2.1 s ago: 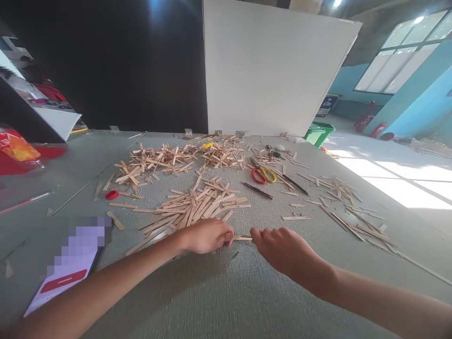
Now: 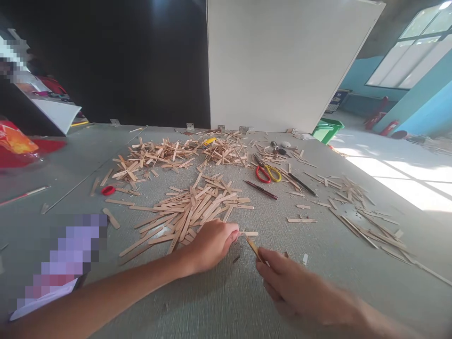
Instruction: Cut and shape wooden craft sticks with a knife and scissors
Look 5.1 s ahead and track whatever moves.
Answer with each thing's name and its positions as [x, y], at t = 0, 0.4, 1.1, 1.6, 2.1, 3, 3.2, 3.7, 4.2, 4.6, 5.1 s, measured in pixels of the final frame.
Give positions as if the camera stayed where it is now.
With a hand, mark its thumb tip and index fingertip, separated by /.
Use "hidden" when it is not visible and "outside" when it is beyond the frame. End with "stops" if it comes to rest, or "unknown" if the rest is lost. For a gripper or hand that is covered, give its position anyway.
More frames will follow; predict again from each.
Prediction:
yellow utility knife: [256, 250] [256, 254] [271, 217] [267, 231] [258, 243] [271, 223] [271, 223] [269, 227] [265, 240] [261, 260] [263, 252]
notched wooden craft stick: [242, 234] [245, 238] [257, 205] [250, 215] [248, 221] [259, 206] [259, 207] [257, 211] [255, 227] [249, 246] [233, 205]
left hand: [239, 231]/[229, 246] [243, 236]/[230, 250] [249, 225]/[245, 225] [242, 228]/[237, 243] [243, 234]/[235, 249] [239, 232]/[245, 227] [238, 239]/[248, 216] [237, 238]/[248, 215] [246, 226]/[240, 212] [263, 241]/[256, 248] [239, 199]/[239, 206]
right hand: [262, 264]/[270, 274] [267, 287]/[270, 290] [272, 226]/[270, 238] [272, 237]/[265, 242] [252, 254]/[264, 268] [267, 233]/[281, 246] [267, 232]/[281, 246] [265, 236]/[275, 250] [267, 244]/[264, 255] [265, 266]/[259, 277] [275, 262]/[269, 271]

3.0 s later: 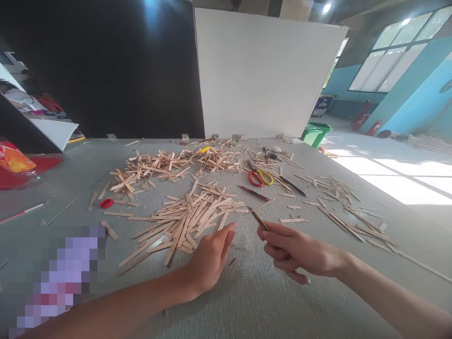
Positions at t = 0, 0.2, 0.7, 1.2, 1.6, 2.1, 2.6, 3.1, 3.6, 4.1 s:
yellow utility knife: [261, 222] [261, 223] [260, 227] [257, 239] [254, 259] [256, 252] [254, 246] [257, 269] stops
notched wooden craft stick: [249, 208] [250, 209] [248, 213] [246, 228] [242, 247] [225, 208] [234, 215] [250, 237] [249, 250] [250, 265]
left hand: [233, 234]/[239, 229] [232, 239]/[241, 218] [230, 239]/[239, 216] [239, 227]/[234, 215] [254, 239]/[250, 247] [231, 202]/[232, 209] [241, 209]/[240, 220] [262, 240]/[256, 249] [260, 256]/[248, 263] [252, 271]/[249, 281]
right hand: [257, 232]/[271, 243] [257, 231]/[272, 244] [256, 236]/[267, 249] [258, 243]/[256, 253] [258, 264]/[253, 275] [267, 260]/[262, 269] [263, 238]/[253, 234] [248, 246]/[253, 256] [250, 259]/[254, 269] [261, 275]/[262, 285]

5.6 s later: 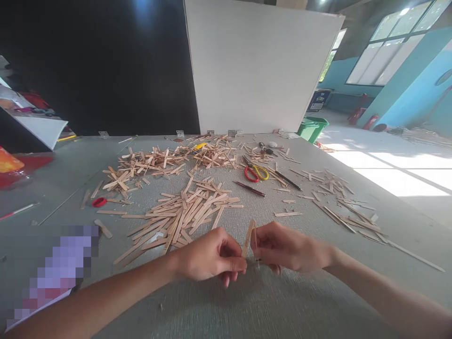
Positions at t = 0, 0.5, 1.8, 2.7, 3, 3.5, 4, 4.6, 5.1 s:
yellow utility knife: [248, 264] [248, 264] [256, 263] [262, 199] stops
notched wooden craft stick: [247, 242] [250, 237] [286, 210] stops
flat wooden craft stick: hidden hidden [204, 197] [239, 233] [239, 232] [237, 227] [234, 228] stops
black pen: [287, 180] [287, 180] [287, 180] [285, 177] [286, 174] [262, 202] [251, 211] stops
left hand: [257, 268]/[239, 278] [247, 248]/[240, 260] [201, 199]/[203, 205] [237, 252]/[243, 242] [244, 255]/[246, 243] [241, 256]/[239, 236] [243, 259]/[238, 235] [243, 260]/[237, 239] [244, 260]/[238, 242]
right hand: [256, 254]/[263, 259] [258, 236]/[268, 242] [267, 268]/[269, 262] [285, 178]/[292, 183] [286, 180]/[287, 180] [241, 212]/[244, 215] [234, 223]/[244, 224] [230, 221]/[241, 228] [229, 220]/[241, 227]

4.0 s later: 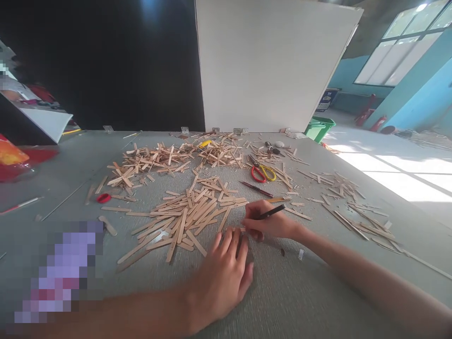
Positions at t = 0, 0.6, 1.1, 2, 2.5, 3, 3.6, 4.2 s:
black pen: [266, 215] [262, 216] [262, 216] [261, 217] [261, 216] [261, 216] [270, 206] [261, 218]
right hand: [242, 225]/[253, 226] [238, 222]/[249, 229] [237, 221]/[249, 229] [236, 222]/[249, 228] [235, 223]/[251, 230] [235, 225]/[251, 229] [240, 213]/[252, 216] [235, 227]/[248, 230]

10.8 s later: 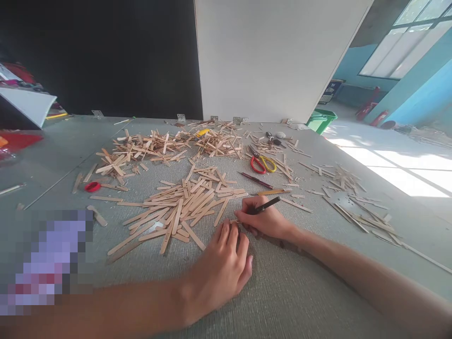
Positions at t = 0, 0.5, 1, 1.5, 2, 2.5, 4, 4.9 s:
yellow utility knife: [273, 191] [273, 191] [273, 191] [273, 191] [273, 191] [273, 191] [265, 187] [256, 182]
flat wooden craft stick: [235, 221] [236, 222] [236, 222] [237, 221] [237, 221] [237, 221] [248, 227] [246, 227]
black pen: [261, 207] [261, 208] [261, 207] [262, 206] [263, 204] [263, 205] [227, 188] [227, 188]
left hand: [251, 256]/[242, 235] [250, 255]/[242, 234] [251, 255]/[243, 235] [251, 256]/[243, 234] [251, 256]/[242, 236] [251, 256]/[242, 235] [251, 258]/[255, 233] [249, 258]/[250, 232]
right hand: [234, 214]/[247, 221] [235, 215]/[250, 220] [238, 215]/[252, 220] [240, 216]/[253, 219] [242, 215]/[252, 220] [241, 216]/[252, 219] [269, 185]/[265, 191] [261, 188]/[246, 178]

